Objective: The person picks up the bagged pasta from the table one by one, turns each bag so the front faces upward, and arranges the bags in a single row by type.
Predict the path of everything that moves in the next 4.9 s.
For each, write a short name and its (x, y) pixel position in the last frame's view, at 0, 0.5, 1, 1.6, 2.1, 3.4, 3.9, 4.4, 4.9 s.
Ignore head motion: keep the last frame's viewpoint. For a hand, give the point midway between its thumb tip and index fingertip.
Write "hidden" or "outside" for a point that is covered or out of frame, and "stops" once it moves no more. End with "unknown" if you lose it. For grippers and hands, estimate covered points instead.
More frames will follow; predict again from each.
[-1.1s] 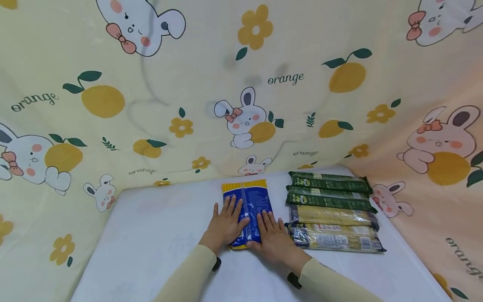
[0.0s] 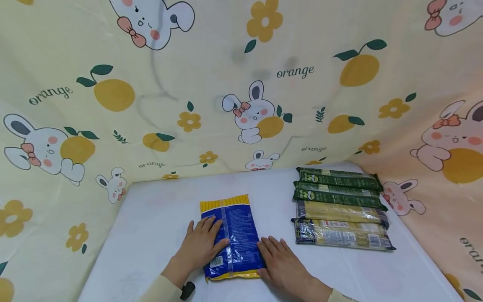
blue and yellow orecchiette bag: (230, 237) (230, 237) (230, 239) (231, 238) (230, 236) (244, 212) (241, 218) (233, 229) (231, 232)
left hand: (230, 229) (244, 200) (252, 200) (249, 197) (248, 194) (222, 176) (224, 177) (214, 187) (209, 191)
right hand: (262, 257) (263, 264) (264, 265) (264, 265) (264, 266) (275, 231) (249, 257) (232, 257) (260, 249)

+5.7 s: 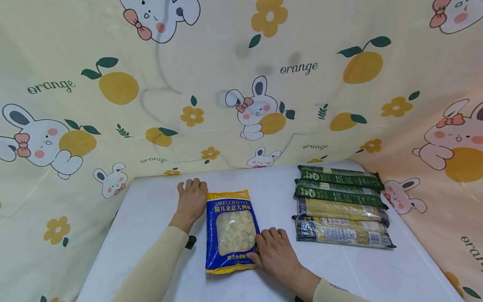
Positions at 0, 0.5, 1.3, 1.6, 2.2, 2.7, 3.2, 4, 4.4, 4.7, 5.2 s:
blue and yellow orecchiette bag: (232, 230) (230, 229) (223, 223) (221, 223) (181, 220) (146, 216) stops
clear spaghetti pack with gold label: (343, 232) (343, 232) (343, 232) (343, 232) (343, 232) (343, 232) (343, 232) (332, 232) (305, 231) (283, 229) (265, 226)
left hand: (210, 190) (209, 189) (248, 217) (252, 221) (208, 216) (172, 211) (168, 212) stops
right hand: (259, 248) (258, 247) (267, 233) (310, 217) (330, 217) (330, 217) (328, 229) (316, 231) (291, 230) (270, 229) (256, 225)

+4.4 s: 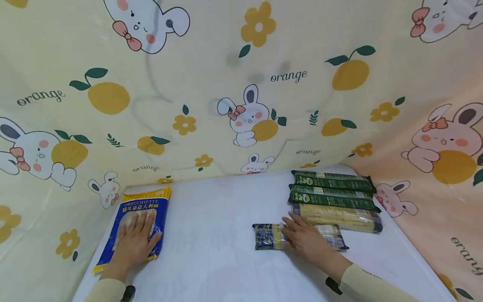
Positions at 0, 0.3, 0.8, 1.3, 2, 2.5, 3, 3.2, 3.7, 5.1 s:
clear spaghetti pack with gold label: (300, 237) (278, 235) (260, 232) (259, 233) (247, 239) (241, 237) (242, 237) (243, 237) (243, 237) (243, 215)
left hand: (163, 222) (163, 222) (164, 223) (246, 235) (245, 210) (245, 210) (243, 202) (245, 200) (246, 198) (249, 174)
right hand: (286, 236) (265, 235) (251, 232) (280, 230) (261, 263) (249, 267) (261, 265) (261, 266) (261, 266) (257, 250)

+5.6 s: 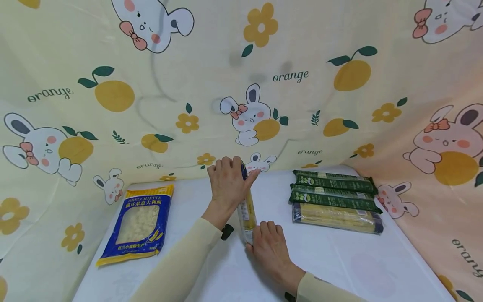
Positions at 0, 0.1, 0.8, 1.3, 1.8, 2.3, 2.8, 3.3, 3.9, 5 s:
clear spaghetti pack with gold label: (245, 209) (245, 209) (240, 210) (236, 214) (237, 222) (239, 225) (237, 234) (235, 234) (222, 228) (181, 216)
left hand: (253, 169) (252, 169) (238, 171) (232, 173) (232, 184) (234, 187) (247, 214) (258, 234) (238, 228) (195, 214)
right hand: (257, 240) (257, 240) (260, 241) (249, 246) (252, 256) (252, 259) (256, 250) (314, 213) (328, 216) (327, 218)

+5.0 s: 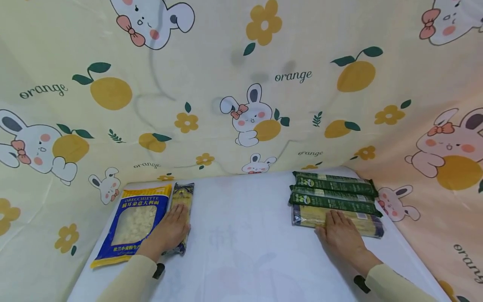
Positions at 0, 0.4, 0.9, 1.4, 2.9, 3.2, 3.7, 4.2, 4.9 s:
La Sicilia spaghetti pack with navy label: (337, 221) (337, 221) (337, 220) (314, 229) (267, 229) (254, 236) (242, 244) stops
left hand: (193, 215) (193, 215) (194, 215) (194, 215) (254, 234) (246, 222) (245, 216) (246, 209) (245, 200)
right hand: (327, 220) (328, 219) (327, 221) (304, 232) (287, 236) (271, 262) (253, 276) stops

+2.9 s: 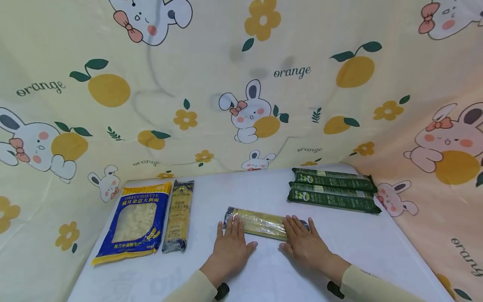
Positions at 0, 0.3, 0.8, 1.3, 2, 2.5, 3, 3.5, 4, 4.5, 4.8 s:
La Sicilia spaghetti pack with navy label: (266, 226) (254, 232) (242, 240) (243, 241) (244, 240) (244, 230) (241, 219) (240, 220) (249, 213) (246, 211) (240, 214)
left hand: (253, 231) (246, 219) (245, 213) (245, 206) (245, 197) (244, 185) (242, 172) (241, 173) (247, 168) (243, 168) (233, 169)
right hand: (286, 232) (271, 258) (253, 272) (254, 270) (255, 273) (255, 266) (259, 248) (256, 252) (262, 241) (256, 245) (262, 239)

